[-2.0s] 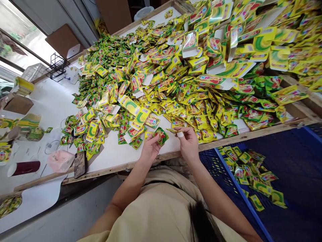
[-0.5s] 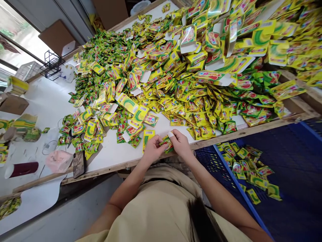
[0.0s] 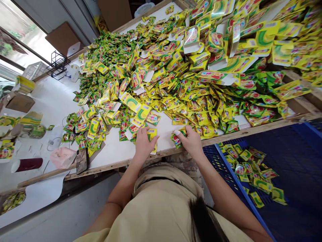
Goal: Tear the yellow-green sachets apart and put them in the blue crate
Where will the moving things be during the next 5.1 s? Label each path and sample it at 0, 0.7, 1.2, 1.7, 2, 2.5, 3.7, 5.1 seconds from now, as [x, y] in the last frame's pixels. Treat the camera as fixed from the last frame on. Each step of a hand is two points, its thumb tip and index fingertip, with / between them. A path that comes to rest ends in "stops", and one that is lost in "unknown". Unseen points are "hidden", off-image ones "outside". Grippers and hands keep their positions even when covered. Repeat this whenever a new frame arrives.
yellow-green small carton: [152, 140] [160, 129] [169, 129] [172, 133] [169, 134] [170, 136] [169, 136] [163, 139]
green sachet: [176, 139] [186, 132] [189, 128] [184, 129] [179, 131] [172, 132] hidden hidden
yellow sachet: [182, 132] [194, 125] [194, 121] [188, 118] [183, 119] hidden hidden hidden
left hand: [161, 137]/[153, 130] [155, 124]/[151, 121] [165, 136]/[156, 127] [168, 140]/[162, 130] [171, 141]/[164, 129] [172, 143]/[168, 128] [172, 140]/[167, 129] [170, 136]/[166, 128]
right hand: [174, 131]/[182, 136] [190, 122]/[193, 126] [188, 119]/[194, 122] [180, 119]/[186, 120] [177, 119]/[185, 123] [168, 122]/[172, 123] [168, 122]/[171, 123] [170, 126]/[163, 126]

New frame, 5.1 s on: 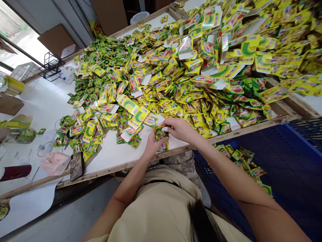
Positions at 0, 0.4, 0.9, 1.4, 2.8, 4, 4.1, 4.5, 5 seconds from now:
left hand: [168, 138]/[164, 130] [171, 137]/[165, 132] [171, 137]/[167, 132] [173, 140]/[169, 135] [169, 139]/[164, 133] [165, 136]/[164, 133] [166, 137]/[165, 135] [167, 133]/[165, 131] [164, 140]/[164, 136]
right hand: [168, 128]/[161, 128] [170, 130]/[165, 133] [170, 128]/[165, 129] [172, 129]/[166, 131] [172, 127]/[169, 123] [169, 135]/[168, 134] [169, 137]/[167, 135] [166, 133]/[169, 132] [170, 137]/[166, 135]

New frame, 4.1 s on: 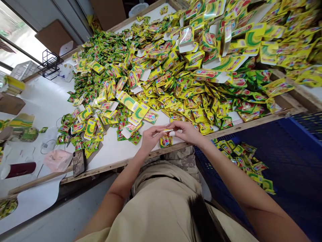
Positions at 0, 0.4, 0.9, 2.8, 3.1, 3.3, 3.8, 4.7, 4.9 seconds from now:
green sachet: [135, 138] [135, 138] [135, 138] [135, 137] [133, 136] [153, 134] [158, 130] [159, 132] [156, 130]
yellow sachet: hidden hidden hidden [173, 118] [168, 129] [164, 136] [166, 131] [167, 133] [166, 130]
left hand: [166, 133]/[165, 130] [167, 129]/[165, 127] [165, 135]/[164, 131] [142, 139]/[138, 132] [138, 140]/[137, 141] [153, 140]/[154, 141] [161, 132]/[157, 129] [165, 134]/[161, 129] [160, 130]/[157, 129]
right hand: [169, 132]/[168, 130] [167, 129]/[169, 128] [170, 133]/[166, 131] [177, 122]/[172, 119] unknown

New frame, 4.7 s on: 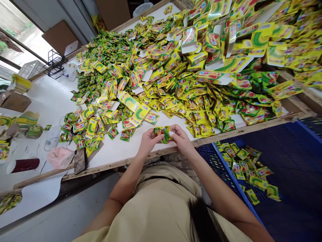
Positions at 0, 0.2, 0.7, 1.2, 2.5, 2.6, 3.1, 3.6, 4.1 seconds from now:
yellow sachet: [167, 134] [166, 131] [161, 132] [162, 132] [165, 130] [165, 131] [161, 130] [158, 131] [163, 135]
left hand: [165, 135]/[161, 130] [160, 131]/[158, 130] [156, 129]/[157, 129] [154, 130]/[153, 129] [161, 132]/[156, 130] [161, 133]/[157, 131] [162, 134]/[160, 132] [160, 131]/[156, 126] [159, 133]/[157, 129]
right hand: [168, 133]/[170, 132] [170, 130]/[172, 129] [169, 138]/[162, 139] [167, 134]/[169, 132] [164, 137]/[165, 129] [162, 136]/[163, 129] [166, 132]/[165, 127] [164, 133]/[167, 134] [160, 137]/[161, 135]

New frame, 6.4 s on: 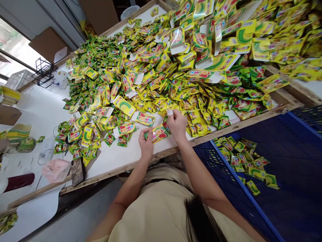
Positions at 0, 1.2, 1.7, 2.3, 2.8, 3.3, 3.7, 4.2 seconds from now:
yellow-green small carton: [158, 134] [165, 139] [161, 137] [157, 142] [156, 143] [157, 144] [156, 142] [159, 143]
left hand: [151, 131]/[152, 130] [169, 143]/[164, 131] [170, 141]/[159, 130] [162, 139]/[159, 132] [163, 141]/[158, 135] [163, 141]/[158, 134] [161, 141]/[157, 135] [158, 133]/[160, 129]
right hand: [168, 111]/[168, 118] [165, 127]/[165, 129] [165, 133]/[163, 133] [166, 134]/[158, 133] [162, 138]/[159, 138] [163, 138]/[159, 141] [163, 130]/[161, 126] [161, 135]/[161, 131]

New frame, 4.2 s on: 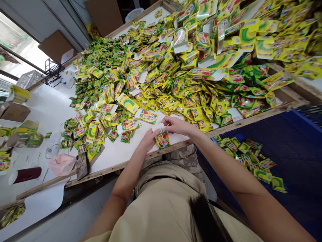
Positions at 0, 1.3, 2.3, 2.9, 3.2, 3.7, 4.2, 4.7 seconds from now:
yellow-green small carton: [148, 116] [148, 116] [148, 116] [148, 116] [152, 115] [157, 139] stops
green sachet: hidden hidden hidden hidden hidden [131, 133] [143, 128] [152, 128]
yellow sachet: hidden hidden hidden hidden hidden [182, 113] [155, 136] [159, 128]
left hand: [160, 128]/[163, 125] [162, 135]/[161, 129] [162, 131]/[157, 128] [150, 126]/[148, 122] [155, 117]/[146, 111] [137, 134]/[134, 131] [145, 131]/[144, 130] [157, 130]/[155, 126]
right hand: [164, 130]/[164, 127] [166, 131]/[165, 129] [165, 135]/[161, 128] [203, 130]/[198, 126] [169, 107]/[165, 102] [180, 115]/[180, 113] [158, 133]/[162, 132] [157, 128]/[162, 129]

